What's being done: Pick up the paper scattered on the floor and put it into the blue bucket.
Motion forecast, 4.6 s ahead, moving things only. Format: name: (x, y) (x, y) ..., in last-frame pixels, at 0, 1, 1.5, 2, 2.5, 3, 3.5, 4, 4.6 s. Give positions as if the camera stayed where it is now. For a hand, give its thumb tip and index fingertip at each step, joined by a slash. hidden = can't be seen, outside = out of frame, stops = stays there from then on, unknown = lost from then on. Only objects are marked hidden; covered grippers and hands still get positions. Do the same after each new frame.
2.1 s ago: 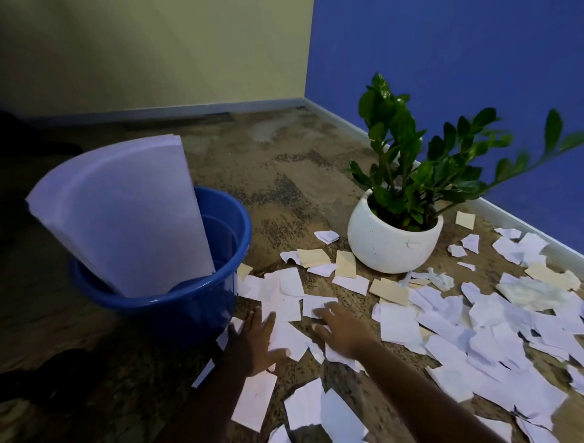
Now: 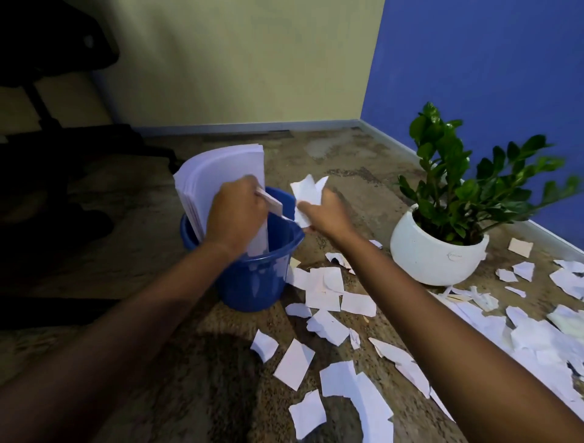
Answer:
torn white paper piece: (308, 414) (308, 414) (308, 414) (306, 411) (317, 218) (277, 236) hidden hidden hidden
torn white paper piece: (339, 379) (339, 379) (339, 379) (339, 372) (339, 209) (288, 210) hidden hidden hidden
white paper strip: (374, 411) (374, 411) (374, 411) (374, 411) (374, 411) (374, 411) (374, 411) outside hidden
jagged white paper scrap: (328, 327) (328, 327) (328, 327) (328, 327) (328, 327) (328, 327) (328, 327) (328, 327) (342, 330)
narrow white paper scraps: (401, 363) (401, 363) (401, 363) (401, 363) (401, 363) (401, 363) (401, 363) (401, 363) (393, 351)
right hand: (299, 200)/(308, 194) (295, 354)/(300, 335) (351, 359)/(342, 342) (343, 373)/(339, 351) (332, 212)/(335, 210) (281, 218)/(283, 199) (346, 349)/(343, 319) (370, 435)/(375, 423) (374, 347)/(388, 332)

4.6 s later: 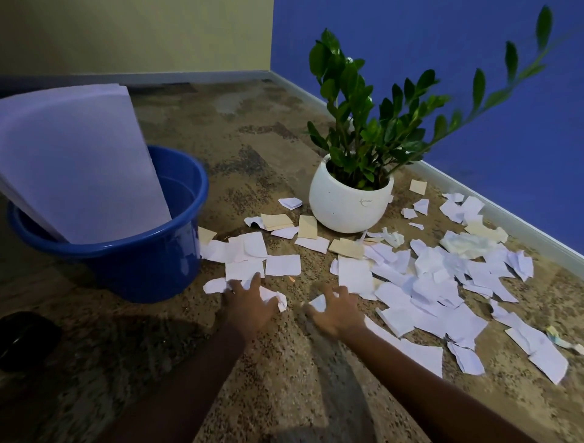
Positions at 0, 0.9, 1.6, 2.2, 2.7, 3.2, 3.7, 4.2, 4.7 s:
jagged white paper scrap: (267, 295) (236, 243) hidden hidden hidden hidden hidden hidden hidden
narrow white paper scraps: (318, 303) (311, 280) hidden hidden hidden hidden hidden hidden hidden
bunch of white paper scraps: (215, 251) (215, 251) (215, 251) (215, 251) (213, 256) (211, 261) (208, 266) (201, 268) (201, 272)
white paper piece: (283, 265) (283, 265) (283, 265) (283, 265) (283, 265) (282, 265) (281, 266) (271, 269) (285, 292)
left hand: (279, 297)/(259, 271) (270, 247)/(277, 234) (149, 177)/(113, 118) (240, 250)/(234, 221) (235, 257)/(219, 229) (220, 262)/(219, 240) (244, 280)/(238, 258) (227, 286)/(226, 261) (222, 279)/(229, 270)
right hand: (301, 304)/(313, 285) (317, 271)/(314, 273) (153, 178)/(157, 150) (257, 238)/(253, 226) (229, 271)/(243, 235) (264, 250)/(260, 248) (289, 276)/(289, 254) (266, 283)/(277, 255) (284, 285)/(277, 283)

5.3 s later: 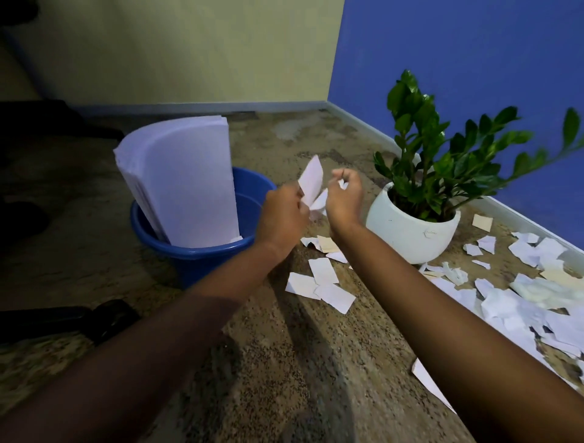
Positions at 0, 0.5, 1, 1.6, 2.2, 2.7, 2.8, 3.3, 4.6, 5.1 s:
small beige paper piece: (268, 250) (268, 250) (268, 250) (268, 250) (268, 250) (266, 242) (266, 241) (265, 233) (304, 263) (316, 259)
bunch of white paper squares: (319, 285) (319, 285) (319, 285) (319, 285) (321, 246) (327, 244) (328, 243) (334, 239) (331, 244) (350, 252)
left hand: (298, 196)/(297, 188) (238, 196)/(207, 167) (316, 256)/(337, 224) (284, 268)/(276, 244) (277, 253)/(274, 251) (276, 249)/(275, 236) (276, 249)/(273, 231) (283, 246)/(269, 236) (298, 261)/(299, 255) (307, 265)/(307, 262)
right hand: (335, 184)/(332, 172) (245, 176)/(247, 159) (312, 267)/(322, 249) (301, 293)/(315, 268) (311, 286)/(317, 270) (315, 287)/(319, 271) (316, 287)/(319, 272) (317, 288)/(320, 272) (301, 287)/(308, 266) (324, 282)/(323, 287)

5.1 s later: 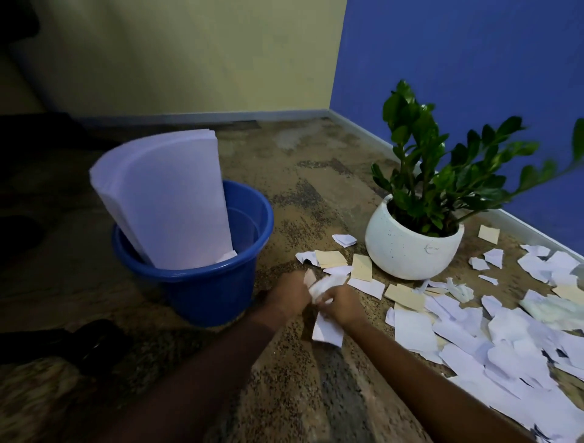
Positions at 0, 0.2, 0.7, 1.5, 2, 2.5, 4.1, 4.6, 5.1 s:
bunch of white paper squares: (327, 290) (332, 218) (225, 205) hidden hidden hidden hidden hidden hidden
long white paper strip: hidden hidden hidden (468, 432) (462, 440) (404, 408) (353, 315) (350, 297) (346, 275)
bunch of white paper pieces: hidden hidden hidden (455, 385) (480, 442) (427, 381) (418, 333) (391, 336) (388, 289)
left hand: (301, 283)/(301, 279) (314, 224)/(316, 214) (216, 213)/(164, 176) (414, 397)/(414, 361) (447, 418)/(454, 382) (409, 372)/(407, 365) (350, 281)/(357, 282) unknown
right hand: (319, 301)/(318, 305) (317, 230)/(315, 230) (232, 233)/(222, 234) (449, 404)/(455, 371) outside (439, 393)/(444, 382) (402, 337)/(441, 329) (396, 353)/(402, 340) (406, 303)/(410, 295)

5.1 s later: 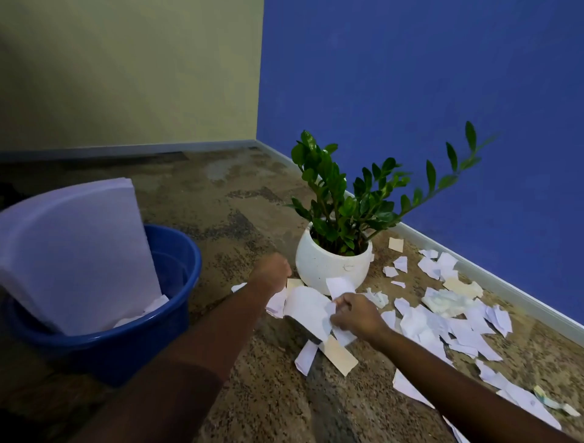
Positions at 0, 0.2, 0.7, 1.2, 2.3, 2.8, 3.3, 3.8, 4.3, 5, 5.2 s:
long white paper strip: (276, 304) (258, 283) hidden hidden hidden hidden hidden hidden hidden hidden hidden
bunch of white paper pieces: (317, 309) (295, 273) (172, 232) (134, 310) stops
bunch of beige and white scraps: (280, 292) (280, 292) (280, 292) (280, 292) (280, 292) (280, 292) (280, 292) (280, 292) (280, 292) (285, 312) (291, 317)
left hand: (276, 266)/(282, 266) (258, 245)/(270, 245) (136, 214)/(141, 215) (122, 244)/(105, 228) (243, 346)/(242, 322) unknown
right hand: (330, 320)/(332, 313) (308, 284)/(312, 278) (168, 249)/(167, 238) (152, 281)/(135, 282) (276, 340)/(286, 350) (198, 241)/(198, 243) (241, 252)/(238, 254) (267, 281)/(271, 267) (273, 271)/(272, 264) (291, 339)/(299, 307) (298, 335)/(305, 314)

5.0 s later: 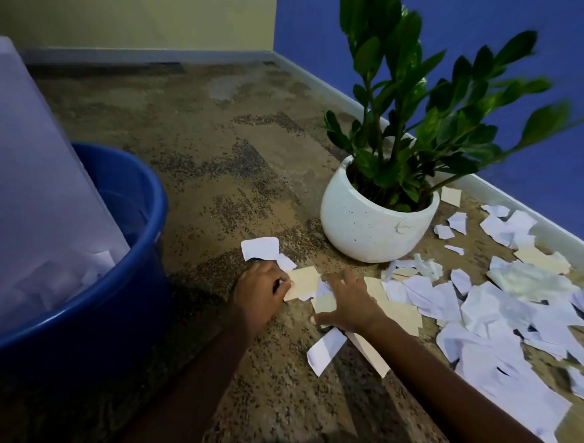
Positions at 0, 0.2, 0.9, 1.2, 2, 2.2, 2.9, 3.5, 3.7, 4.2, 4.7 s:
bunch of beige and white scraps: (304, 283) (315, 294) (315, 273) (293, 288) (237, 122) (80, 61) (45, 291) hidden hidden hidden hidden
crumpled white paper scrap: hidden hidden hidden hidden (276, 320) (276, 320) (276, 320) (302, 295) (304, 293) (305, 293) (308, 303)
folded white paper scrap: (325, 351) (325, 351) (325, 351) (325, 351) (325, 351) (325, 351) (325, 351) (325, 351) (312, 357) (352, 334) (412, 291)
beige paper rectangle: (369, 353) (369, 353) (369, 353) (369, 353) (369, 353) (369, 353) (369, 353) (369, 353) (360, 347) (342, 357) (403, 311)
left hand: (289, 279)/(284, 276) (295, 273)/(286, 275) (284, 263)/(265, 235) (268, 258)/(273, 254) (208, 130)/(207, 129) (68, 87)/(79, 85) (194, 176)/(198, 101) (302, 305)/(292, 264) (303, 306)/(306, 272) (300, 295)/(298, 272) (297, 283)/(295, 276)
right hand: (310, 317)/(322, 273) (320, 312)/(330, 283) (315, 259)/(324, 261) (287, 278)/(307, 281) (263, 111)/(284, 98) (136, 69)/(158, 39) (228, 208)/(221, 182) (305, 358)/(342, 309) (290, 381)/(318, 321) (329, 353)/(343, 328) (392, 304)/(408, 282)

